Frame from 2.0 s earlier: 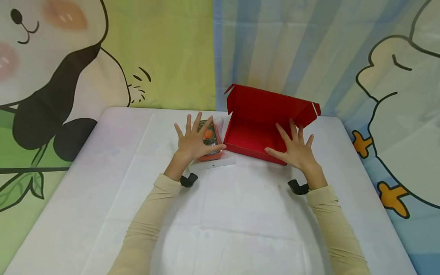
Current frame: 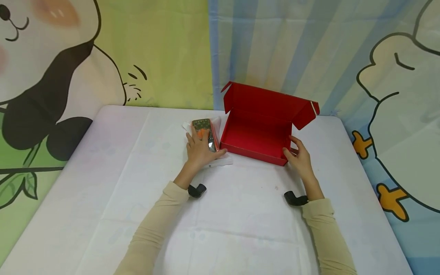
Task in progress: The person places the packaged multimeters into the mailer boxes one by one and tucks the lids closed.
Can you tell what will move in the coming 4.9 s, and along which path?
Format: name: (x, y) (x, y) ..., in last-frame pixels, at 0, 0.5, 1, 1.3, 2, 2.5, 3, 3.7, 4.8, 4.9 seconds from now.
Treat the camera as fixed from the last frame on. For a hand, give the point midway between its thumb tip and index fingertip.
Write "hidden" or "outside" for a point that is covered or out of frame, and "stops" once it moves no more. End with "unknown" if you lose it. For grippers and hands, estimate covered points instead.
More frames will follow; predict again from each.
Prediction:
orange multimeter in clear plastic bag: (205, 137) (205, 137) (206, 138) (206, 137) (206, 138) (204, 138) (201, 137) (199, 138) (210, 145) (211, 146)
left hand: (215, 139) (213, 139) (210, 138) (209, 138) (209, 138) (208, 137) (204, 136) (201, 138) (210, 147) (212, 147)

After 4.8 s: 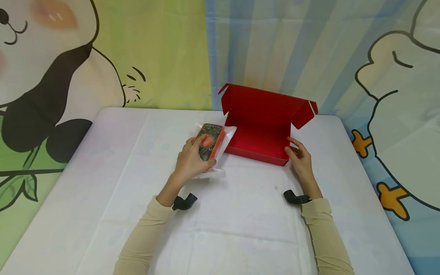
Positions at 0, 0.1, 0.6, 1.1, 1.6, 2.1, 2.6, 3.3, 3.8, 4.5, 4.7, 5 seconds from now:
orange multimeter in clear plastic bag: (208, 145) (209, 146) (218, 146) (223, 145) (227, 143) (233, 142) (241, 143) (248, 141) (252, 141) (255, 140) stops
left hand: (209, 147) (210, 148) (218, 149) (224, 149) (228, 147) (232, 147) (241, 146) (248, 143) (251, 141) (254, 139) stops

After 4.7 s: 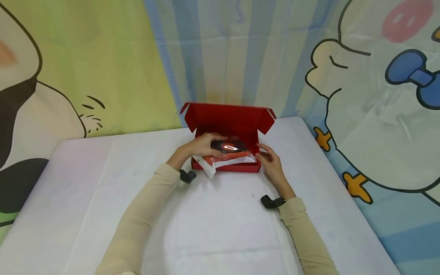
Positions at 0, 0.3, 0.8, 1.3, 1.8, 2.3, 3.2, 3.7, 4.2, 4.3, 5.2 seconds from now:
orange multimeter in clear plastic bag: (225, 150) (227, 147) (225, 145) (228, 146) (230, 145) (229, 144) (220, 145) (203, 146) stops
left hand: (224, 148) (225, 148) (223, 144) (219, 146) (220, 146) (222, 144) (222, 143) (206, 133) (187, 130) (184, 128) (184, 125)
right hand: (255, 149) (256, 150) (255, 150) (256, 149) (256, 150) (256, 149) (255, 149) (260, 146) (277, 128) (279, 126) (264, 125)

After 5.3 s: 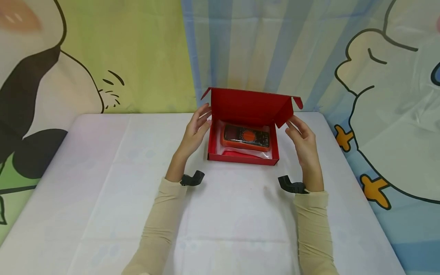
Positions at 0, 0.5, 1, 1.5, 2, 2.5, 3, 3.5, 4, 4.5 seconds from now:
red cardboard mailer box: (245, 131) (244, 130) (245, 132) (244, 136) (243, 138) stops
left hand: (207, 113) (205, 112) (200, 114) (203, 108) (206, 119) (207, 127) (207, 136) (207, 146) (206, 151) (206, 152)
right hand: (288, 119) (285, 119) (292, 117) (295, 118) (288, 125) (288, 136) (286, 146) (283, 155) (280, 161) (279, 163)

